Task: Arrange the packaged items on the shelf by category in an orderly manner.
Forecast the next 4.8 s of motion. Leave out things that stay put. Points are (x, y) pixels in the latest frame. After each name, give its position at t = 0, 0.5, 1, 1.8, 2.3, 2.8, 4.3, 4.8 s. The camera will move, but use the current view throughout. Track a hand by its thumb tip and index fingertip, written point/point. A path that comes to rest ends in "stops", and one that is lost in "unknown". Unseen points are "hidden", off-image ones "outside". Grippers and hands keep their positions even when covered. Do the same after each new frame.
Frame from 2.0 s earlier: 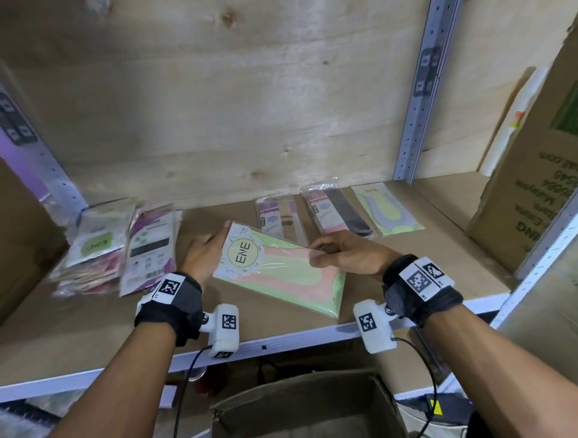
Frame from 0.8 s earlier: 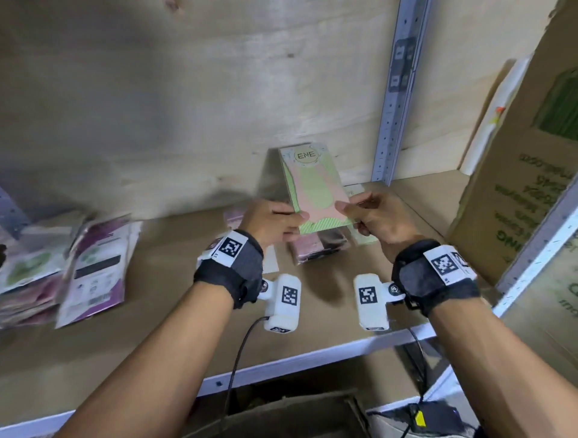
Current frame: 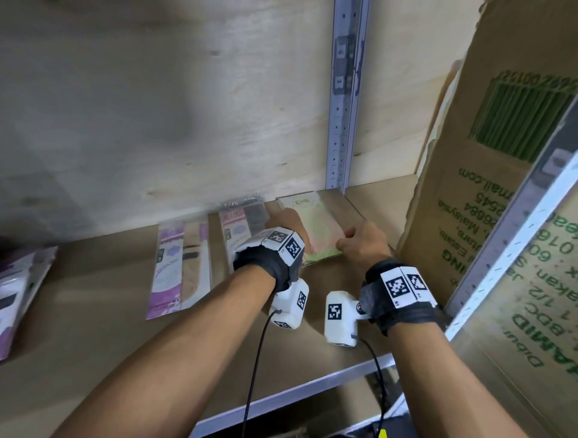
purple packet of beige stockings: (11, 301) (11, 301) (11, 301) (24, 303) (56, 298) (129, 237) (161, 246) (190, 289)
left hand: (311, 246)/(294, 233) (302, 242)/(289, 232) (143, 274)/(146, 281) outside outside outside (45, 283)/(55, 271) (71, 271)/(96, 270)
right hand: (342, 242)/(343, 244) (340, 234)/(344, 229) (229, 249)/(227, 249) outside outside (123, 214)/(91, 262) (178, 245)/(163, 249) (167, 297)/(168, 286)

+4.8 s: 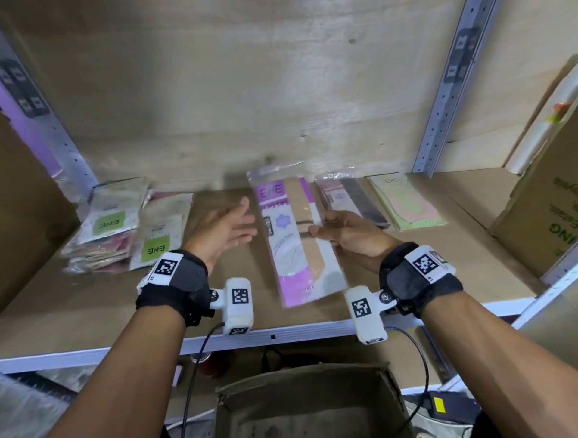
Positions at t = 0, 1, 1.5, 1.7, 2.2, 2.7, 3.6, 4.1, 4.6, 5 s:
purple packet of beige stockings: (297, 238) (299, 264) (303, 263) (303, 264) (303, 263) (306, 262) (292, 201) (293, 213) (291, 213) (286, 215)
left hand: (247, 200)/(249, 207) (235, 202)/(228, 234) (238, 200)/(231, 229) (238, 198)/(229, 230) (238, 200)/(229, 235) (221, 191)/(236, 219) (277, 227)/(271, 217) (277, 239)/(270, 226) (280, 239)/(272, 228) (245, 220)/(241, 218)
right hand: (309, 230)/(303, 225) (310, 244)/(305, 242) (315, 244)/(310, 243) (315, 245)/(311, 244) (314, 244)/(313, 244) (320, 242)/(317, 243) (312, 210)/(318, 200) (308, 223)/(316, 221) (305, 227)/(312, 220) (295, 219)/(294, 217)

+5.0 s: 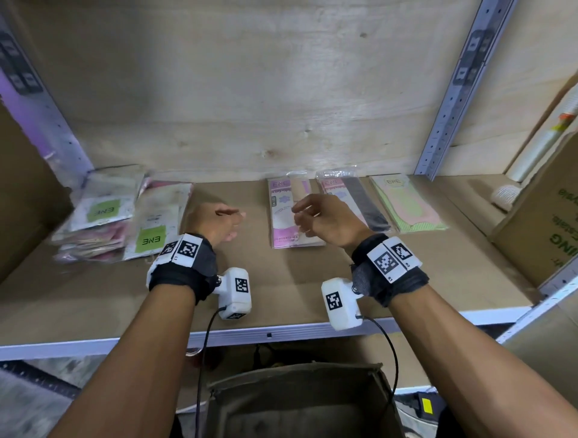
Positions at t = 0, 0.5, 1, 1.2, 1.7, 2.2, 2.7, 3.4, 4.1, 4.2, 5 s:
green packet of white liner socks: (158, 221) (158, 221) (156, 217) (171, 215) (248, 183) (293, 223) (307, 241) (351, 202) (407, 195) (408, 200) (407, 201)
left hand: (244, 214)/(240, 211) (135, 219)/(136, 215) (112, 241)/(119, 223) (147, 248)/(149, 209) (236, 170)/(234, 169) (272, 195)/(267, 192) (270, 188)/(270, 198) (346, 215)/(342, 207) (404, 205)/(393, 201) (404, 206)/(392, 201) (371, 175)/(361, 184)
right hand: (296, 216)/(295, 213) (200, 228)/(198, 224) (169, 226)/(185, 203) (189, 208)/(187, 202) (299, 167)/(289, 183) (306, 229)/(297, 225) (325, 235)/(322, 235) (375, 212)/(376, 210) (437, 206)/(442, 197) (437, 210)/(439, 205) (429, 189)/(424, 185)

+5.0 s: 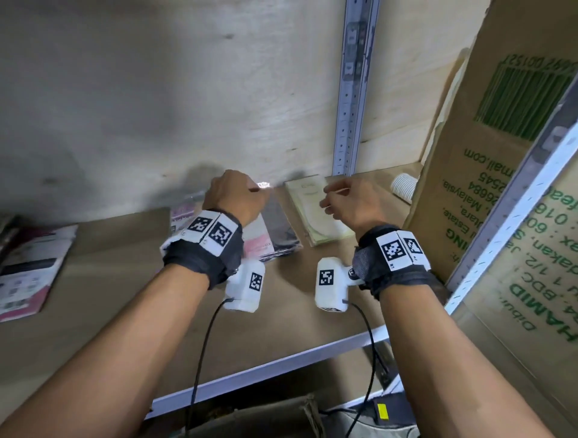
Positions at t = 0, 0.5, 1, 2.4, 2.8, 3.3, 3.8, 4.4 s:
pink packet of black stockings: (32, 271) (32, 271) (32, 271) (122, 245) (171, 270) (181, 299) (184, 299) (183, 275)
left hand: (264, 190)/(257, 201) (84, 257)/(84, 265) outside (82, 250)/(97, 245) (98, 258)/(110, 257) (80, 261)/(89, 267) (63, 250)/(64, 299) (84, 248)/(89, 234)
right hand: (327, 197)/(323, 193) (194, 238)/(191, 238) (37, 282)/(25, 285) (133, 289)/(125, 270) (183, 263)/(184, 255) (196, 281)/(189, 276) (199, 280)/(200, 283) (200, 263)/(197, 270)

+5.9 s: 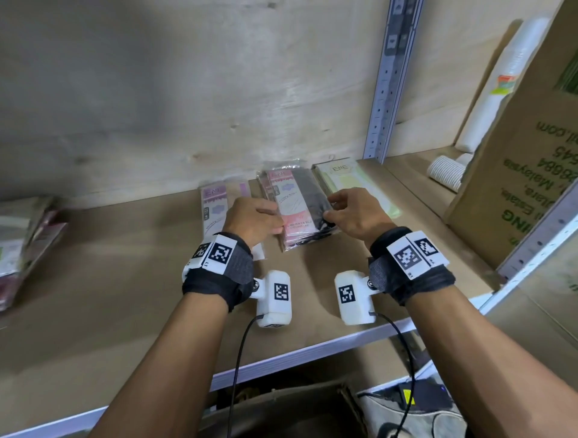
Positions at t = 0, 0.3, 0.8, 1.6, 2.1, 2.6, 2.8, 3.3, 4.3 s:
green packet of beige liner socks: (14, 235) (14, 235) (14, 235) (14, 235) (29, 237) (78, 238) (126, 215) (193, 241) (216, 274)
left hand: (285, 224)/(282, 210) (282, 228)/(275, 214) (277, 219)/(268, 208) outside outside outside (21, 250)/(15, 236) (119, 224)/(121, 229) (130, 225)/(142, 231)
right hand: (324, 209)/(328, 199) (322, 211)/(323, 201) (321, 207)/(327, 192) (94, 258)/(83, 261) outside/(19, 268) (49, 243)/(60, 234) (101, 209)/(106, 214) (194, 239)/(197, 240) (225, 282)/(216, 284)

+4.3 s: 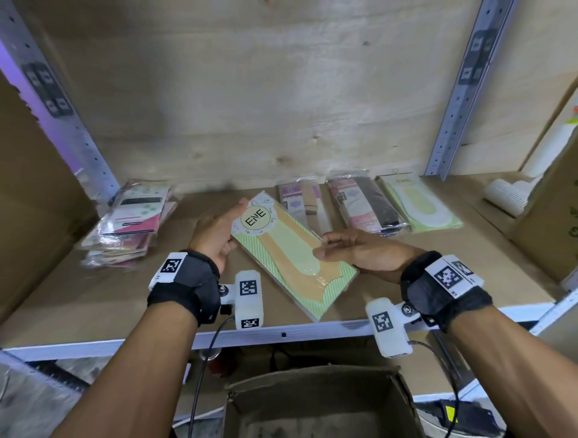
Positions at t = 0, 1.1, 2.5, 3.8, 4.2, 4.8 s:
green packet of beige liner socks: (292, 255) (408, 171) (414, 199) stops
pink packet of black stockings: (137, 208) (137, 208) hidden (149, 207) (174, 211) (267, 221)
left hand: (246, 202)/(247, 210) (406, 198)/(399, 189) (408, 184)/(397, 184) (103, 224)/(105, 227) (145, 240)/(139, 204) (252, 189)/(255, 185)
right hand: (315, 253)/(309, 253) (440, 190)/(450, 189) (450, 194)/(448, 193) (137, 227)/(157, 223) (174, 211)/(176, 203) (294, 201)/(289, 203)

